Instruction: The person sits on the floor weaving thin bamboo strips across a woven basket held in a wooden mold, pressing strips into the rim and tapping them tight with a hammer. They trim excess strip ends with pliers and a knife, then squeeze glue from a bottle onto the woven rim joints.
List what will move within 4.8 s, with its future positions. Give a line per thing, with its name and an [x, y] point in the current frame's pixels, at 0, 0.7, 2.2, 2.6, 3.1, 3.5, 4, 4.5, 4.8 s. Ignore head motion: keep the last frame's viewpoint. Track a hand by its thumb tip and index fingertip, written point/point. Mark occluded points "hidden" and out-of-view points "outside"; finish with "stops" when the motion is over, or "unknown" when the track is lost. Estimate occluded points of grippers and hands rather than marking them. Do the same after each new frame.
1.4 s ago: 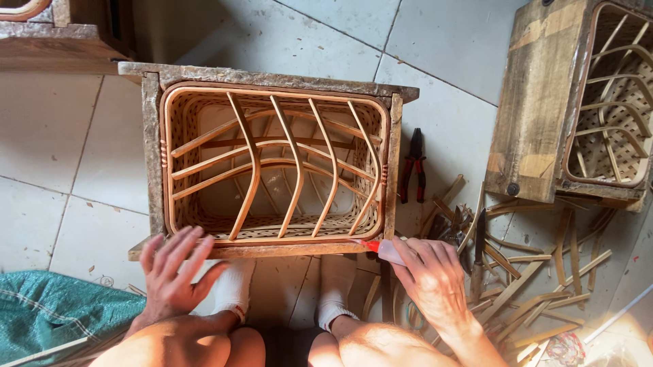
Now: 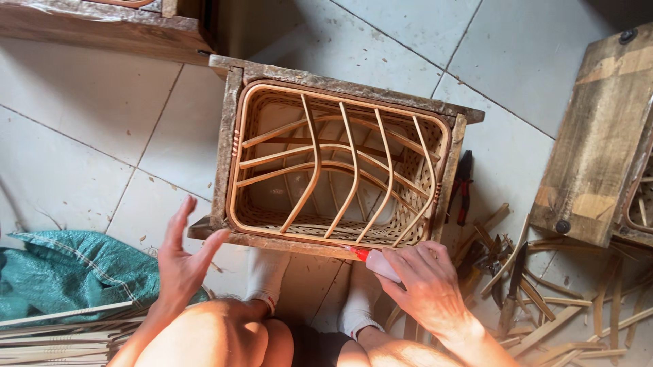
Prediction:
small glue bottle with red cap: [380, 263] [356, 256] [305, 242] [321, 244] [276, 164] [247, 158] [252, 130] [254, 124] [271, 88]
left hand: [224, 236]/[189, 199] [238, 233]/[191, 198] [256, 237]/[211, 202] [257, 236]/[215, 200] [244, 217]/[228, 197] [245, 211]/[236, 194] stops
right hand: [383, 276]/[386, 249] [359, 270]/[360, 243] [309, 251]/[308, 231] [326, 255]/[328, 235] [300, 160]/[273, 143] [264, 155]/[240, 139] [269, 123]/[247, 113] [274, 111]/[251, 103] [291, 73]/[264, 67]

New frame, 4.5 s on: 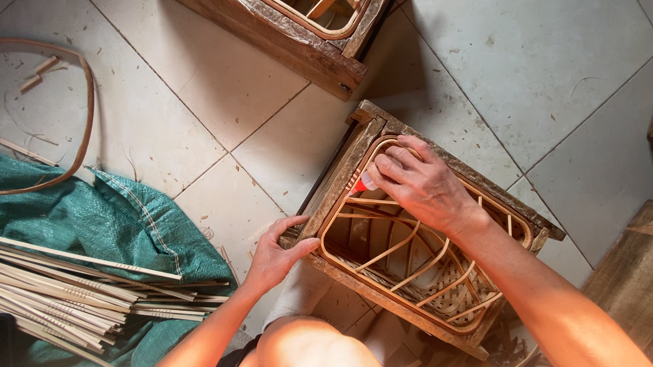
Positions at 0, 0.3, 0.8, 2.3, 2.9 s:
small glue bottle with red cap: [368, 180] [397, 157] [391, 154] [453, 175] [439, 172]
right hand: [390, 177]/[375, 163] [419, 152]/[401, 140] [411, 151]/[394, 138] [446, 193]/[460, 166] [437, 186]/[448, 162]

